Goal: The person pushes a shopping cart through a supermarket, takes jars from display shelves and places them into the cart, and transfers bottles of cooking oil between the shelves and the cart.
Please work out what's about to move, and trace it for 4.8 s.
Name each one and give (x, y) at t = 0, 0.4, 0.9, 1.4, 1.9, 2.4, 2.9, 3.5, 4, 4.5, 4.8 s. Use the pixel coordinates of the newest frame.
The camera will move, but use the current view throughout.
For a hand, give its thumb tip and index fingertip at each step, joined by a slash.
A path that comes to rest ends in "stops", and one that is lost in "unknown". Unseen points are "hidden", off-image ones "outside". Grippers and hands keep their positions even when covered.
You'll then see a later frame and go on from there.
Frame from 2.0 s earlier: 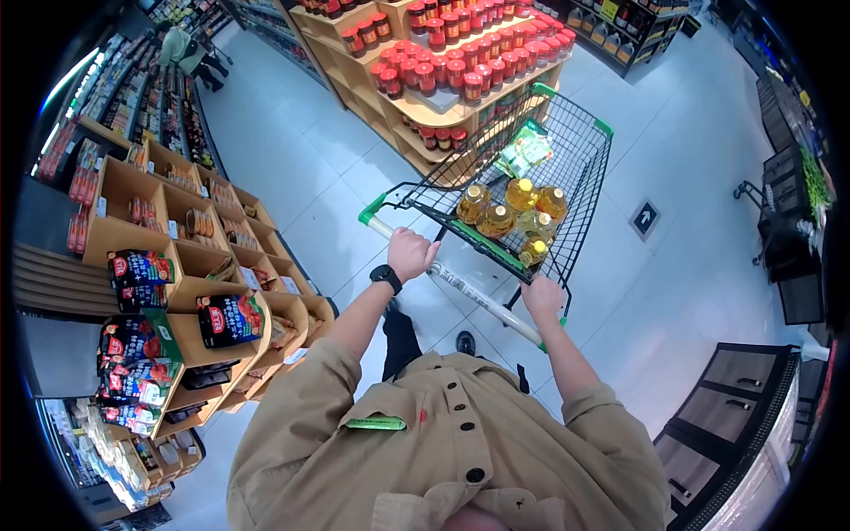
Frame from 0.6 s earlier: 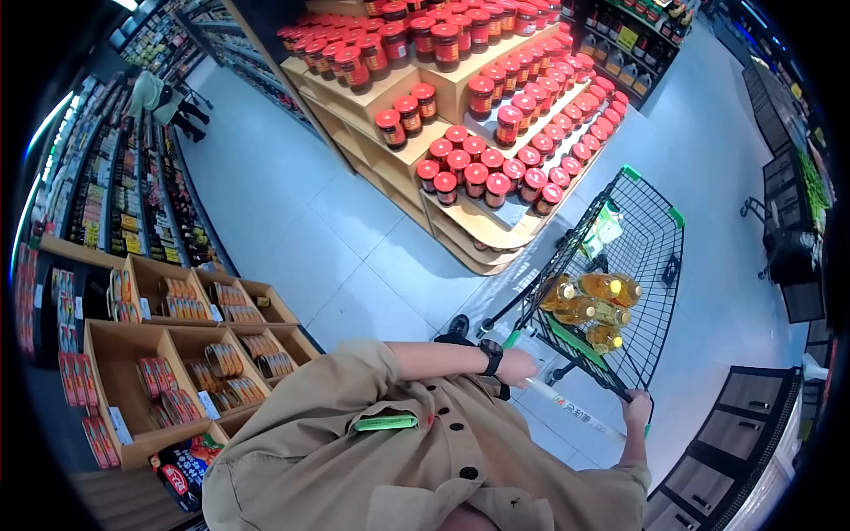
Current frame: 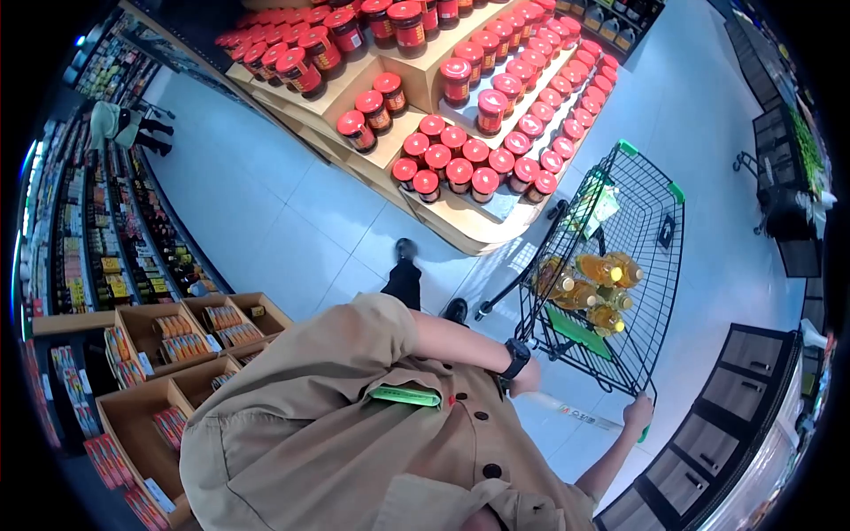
wire shopping cart with green trim: (600, 272) (613, 259) stops
red-lidded chili sauce jar: (408, 28) (408, 28) (408, 28) (409, 26) (454, 78) (522, 124) (538, 119) (527, 134) (527, 132) (534, 160) (566, 167)
left hand: (509, 392)/(514, 384) (521, 311)/(527, 303) (405, 61)/(391, 42) (416, 37)/(401, 23) (437, 53)/(477, 83) (513, 84)/(546, 138) (544, 143)/(551, 127) (523, 141)/(539, 151) (527, 156)/(532, 149) (506, 184)/(518, 180) (545, 210)/(557, 178)
right hand: (632, 402)/(641, 391) (541, 293)/(553, 279) (402, 55)/(440, 39) (397, 38)/(417, 32) (476, 77)/(465, 74) (545, 123)/(531, 113) (557, 115)/(551, 103) (558, 130)/(532, 105) (525, 123)/(540, 105) (522, 150)/(549, 130) (547, 161)/(590, 161)

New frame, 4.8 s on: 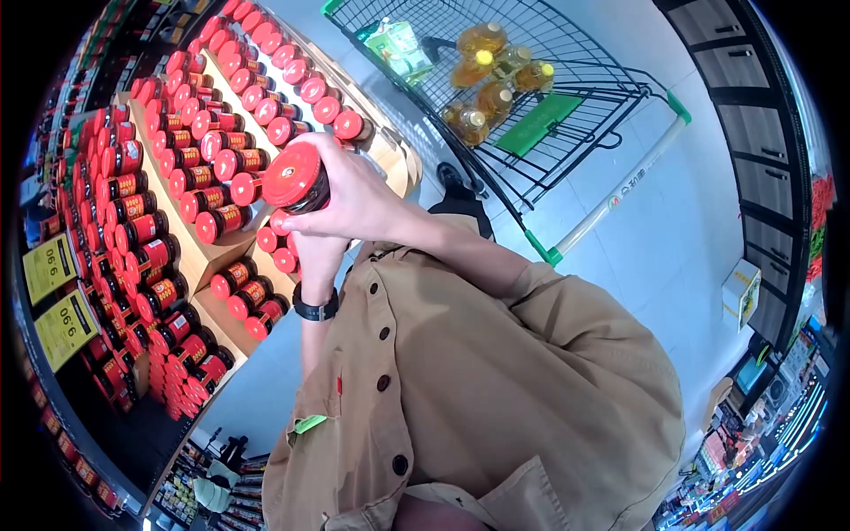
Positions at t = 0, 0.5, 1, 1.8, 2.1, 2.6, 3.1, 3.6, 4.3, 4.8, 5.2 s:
red-lidded chili sauce jar: (303, 186) (432, 148) (555, 81) (523, 86) (520, 91) stops
left hand: (359, 206)/(323, 176) (436, 202)/(435, 156) (522, 124)/(515, 102) (483, 125)/(474, 123) (481, 124)/(477, 121) (480, 124)/(478, 121) (482, 121)/(476, 123) (482, 122)/(477, 124) (362, 200)/(361, 196) (281, 286)/(278, 276) (278, 318)/(273, 313)
right hand: (291, 226)/(297, 147) (422, 185)/(414, 110) (552, 93)/(566, 73) (518, 83)/(540, 96) (511, 88)/(526, 98) (506, 93)/(520, 102) (506, 91)/(527, 94) (516, 98)/(517, 111) (374, 174)/(376, 174) (296, 287)/(273, 288) (294, 312)/(268, 319)

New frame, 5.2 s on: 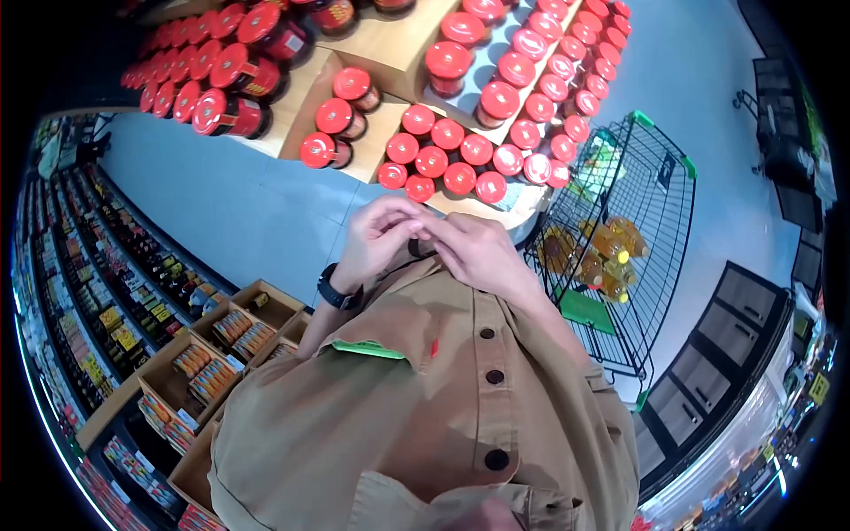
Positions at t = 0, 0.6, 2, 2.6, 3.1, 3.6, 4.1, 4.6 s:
wire shopping cart with green trim: (614, 239) (614, 239) (614, 239) (614, 239) (614, 239) (614, 239) (612, 244) (615, 261)
left hand: (414, 222)/(419, 213) (401, 240)/(403, 229) (479, 236)/(488, 223) (467, 233)/(474, 224) (431, 213)/(447, 213) (384, 191)/(399, 194) (420, 221)/(421, 214) (458, 291)/(460, 277)
right hand: (440, 245)/(420, 217) (435, 267)/(402, 233) (499, 255)/(481, 221) (484, 256)/(468, 218) (466, 251)/(440, 214) (423, 238)/(392, 197) (536, 338)/(560, 335) (527, 358)/(528, 369)

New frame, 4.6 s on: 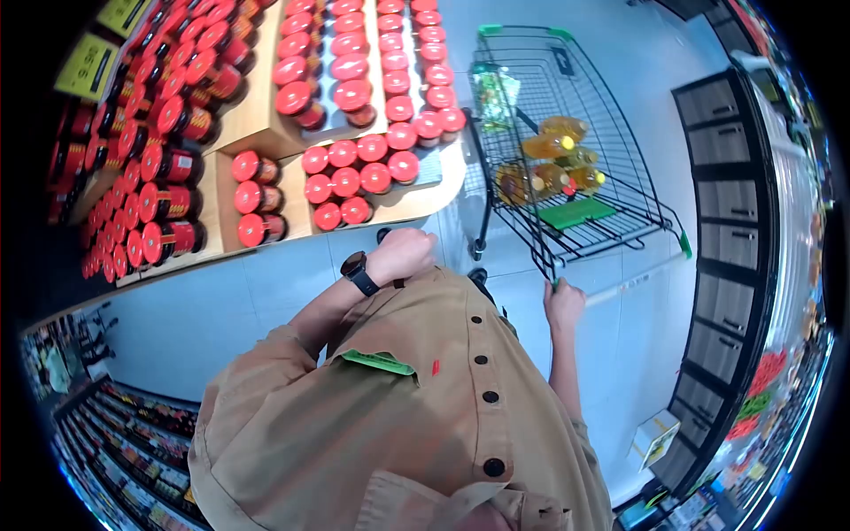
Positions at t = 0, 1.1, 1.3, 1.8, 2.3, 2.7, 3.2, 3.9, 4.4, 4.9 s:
wire shopping cart with green trim: (564, 153) (579, 151) (578, 140) (575, 112) (570, 99) (567, 89) (562, 80) (549, 71) (551, 67) (538, 59)
left hand: (430, 261)/(424, 249) (580, 281)/(583, 262) (579, 267)/(575, 252) (558, 213)/(557, 208) (552, 185)/(550, 182) (552, 170)/(548, 166) (555, 153)/(549, 146) (570, 153)/(541, 151) (566, 141)/(541, 138) (547, 124)/(532, 123)
right hand: (548, 282)/(557, 291) (611, 277)/(612, 284) (610, 270)/(612, 277) (602, 235)/(605, 242) (594, 208)/(597, 213) (593, 191)/(597, 197) (618, 162)/(627, 144) (621, 151)/(628, 150) (625, 140)/(627, 141) (615, 125)/(619, 124)

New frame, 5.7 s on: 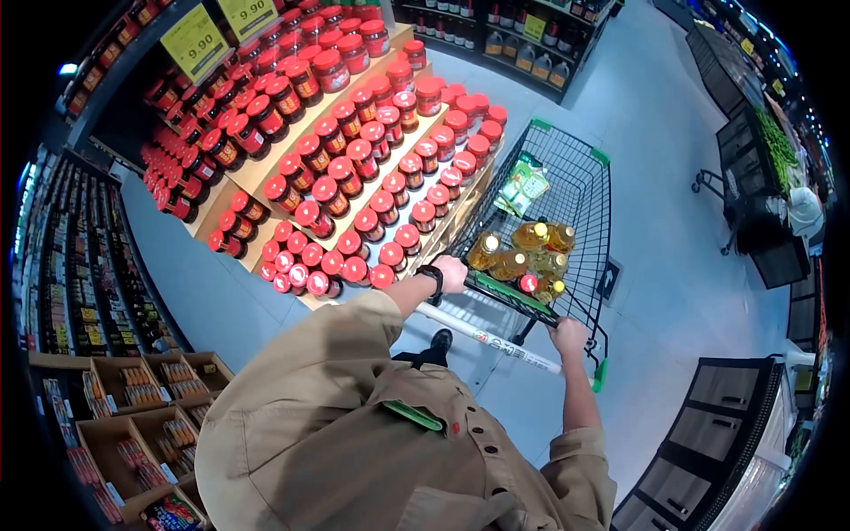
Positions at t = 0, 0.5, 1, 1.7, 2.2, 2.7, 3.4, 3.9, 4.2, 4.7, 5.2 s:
wire shopping cart with green trim: (538, 228) (539, 218) (541, 215) (546, 212) (555, 215) (566, 201) (592, 165) (600, 149) (601, 143) (594, 128) (584, 104)
left hand: (465, 287)/(454, 281) (469, 275)/(459, 271) (471, 275)/(461, 270) (475, 277)/(464, 270) (481, 275)/(467, 270) (493, 268)/(479, 260) (538, 228)/(521, 223) (556, 203)/(538, 199) (556, 193)/(539, 190) (554, 175)/(543, 173) (558, 149)/(545, 149)
right hand: (547, 326)/(557, 327) (551, 316)/(559, 317) (553, 317)/(562, 316) (557, 316)/(567, 317) (561, 313)/(571, 315) (573, 304)/(582, 304) (610, 257)/(616, 257) (621, 229)/(627, 229) (619, 221)/(626, 220) (620, 201)/(625, 201) (618, 166)/(623, 166)

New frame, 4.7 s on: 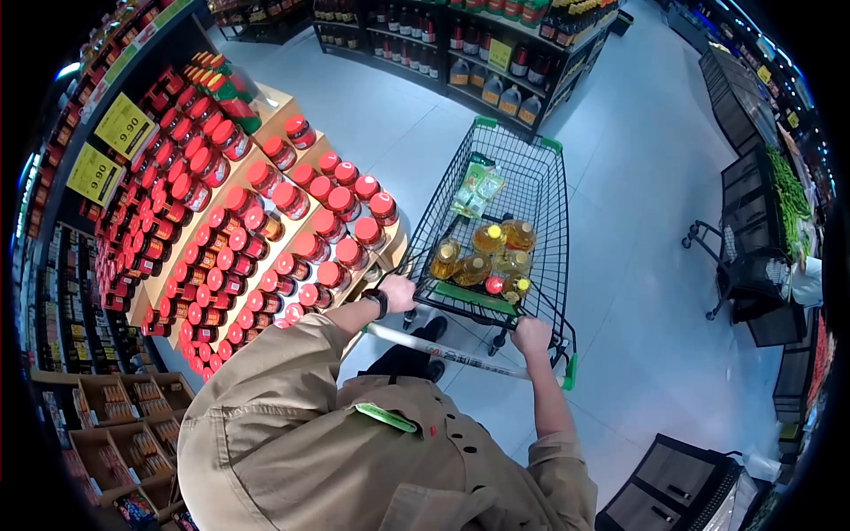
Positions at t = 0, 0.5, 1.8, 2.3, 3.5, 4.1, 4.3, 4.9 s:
wire shopping cart with green trim: (494, 228) (494, 186) (477, 138) (462, 132) (407, 108) (395, 103) (390, 102) (373, 95)
left hand: (413, 303)/(403, 297) (429, 264)/(417, 261) (465, 214)/(443, 219) (463, 202)/(447, 213) (432, 159)/(423, 168) (420, 149)/(413, 157) (415, 146)/(408, 154) (394, 129)/(384, 144)
right hand: (512, 330)/(520, 330) (524, 279)/(534, 279) (539, 193)/(543, 189) (529, 176)/(534, 170) (486, 127)/(490, 122) (471, 114)/(473, 110) (466, 110)/(468, 107) (437, 97)/(442, 93)

